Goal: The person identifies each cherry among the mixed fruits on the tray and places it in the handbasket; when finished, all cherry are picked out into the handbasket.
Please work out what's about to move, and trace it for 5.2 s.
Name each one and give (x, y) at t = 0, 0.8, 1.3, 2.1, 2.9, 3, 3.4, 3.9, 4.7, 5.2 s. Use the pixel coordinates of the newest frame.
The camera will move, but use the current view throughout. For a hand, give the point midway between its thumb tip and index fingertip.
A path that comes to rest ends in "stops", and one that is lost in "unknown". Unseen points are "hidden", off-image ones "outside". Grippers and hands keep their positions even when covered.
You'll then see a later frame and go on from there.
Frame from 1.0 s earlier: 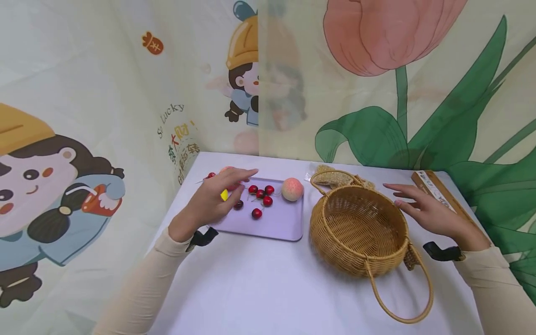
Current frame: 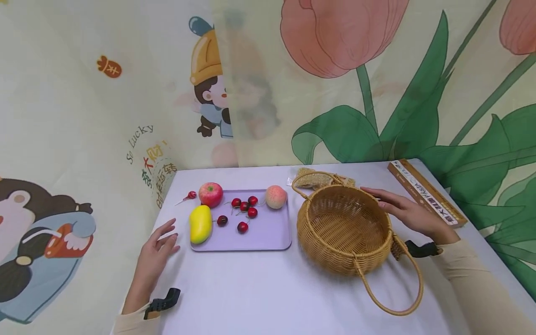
left hand: (173, 227) (182, 232) (183, 231) (182, 231) (182, 230) (181, 230) (185, 223) (240, 216) (250, 223) (249, 227)

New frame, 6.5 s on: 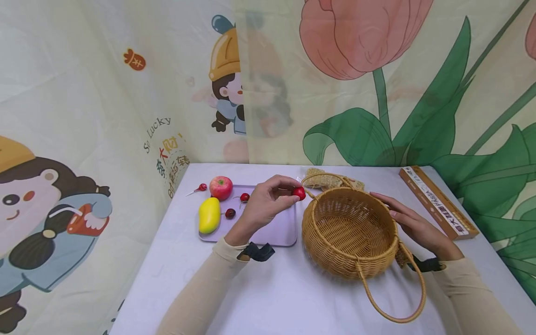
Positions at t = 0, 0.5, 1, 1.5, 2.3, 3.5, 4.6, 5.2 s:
red cherry: (299, 194) (343, 195) (367, 205) hidden hidden (336, 216) stops
left hand: (299, 193) (346, 197) (368, 208) (362, 221) (350, 225) (356, 223) (275, 197) (244, 207)

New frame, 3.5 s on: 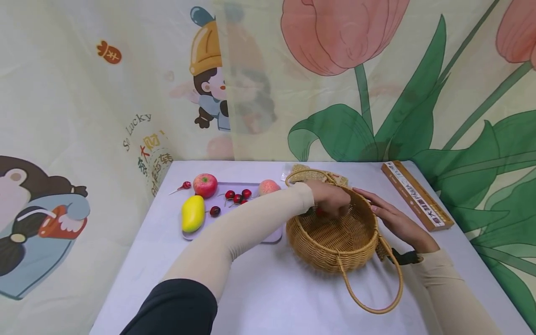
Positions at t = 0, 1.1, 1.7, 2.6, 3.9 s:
dark red cherry: (214, 211) (214, 211) (214, 211) hidden (226, 205)
left hand: (339, 217) (259, 194) (228, 204) (229, 206) (235, 207)

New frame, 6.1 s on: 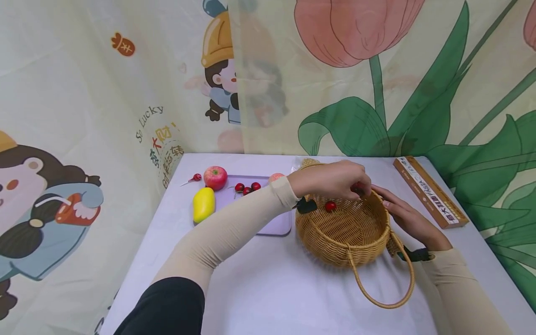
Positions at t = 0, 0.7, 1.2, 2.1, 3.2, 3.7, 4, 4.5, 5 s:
dark red cherry: (357, 189) hidden hidden hidden (338, 212) stops
left hand: (362, 199) (359, 208) (355, 211) (350, 207) (358, 199) (274, 168) (246, 182) (239, 187) (239, 190)

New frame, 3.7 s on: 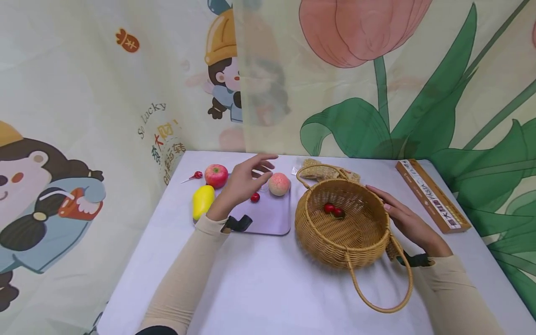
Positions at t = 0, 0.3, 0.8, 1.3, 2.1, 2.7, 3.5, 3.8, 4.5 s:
red cherry: (240, 186) (240, 186) (240, 186) (239, 184) (244, 182) (279, 176) (352, 157) (372, 165) (369, 207)
left hand: (275, 167) (247, 181) (240, 186) (239, 189) (246, 182) (279, 177) (354, 156) (377, 167) (372, 211)

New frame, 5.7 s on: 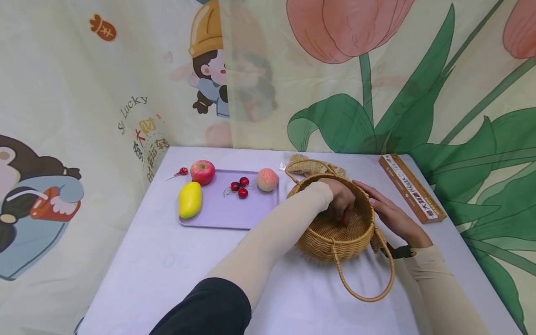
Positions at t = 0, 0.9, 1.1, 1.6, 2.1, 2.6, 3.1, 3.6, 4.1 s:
red cherry: (345, 220) (333, 222) stops
left hand: (340, 222) (341, 220) (348, 218) (337, 184) (263, 176) (246, 186) (246, 191) (246, 195) (249, 185)

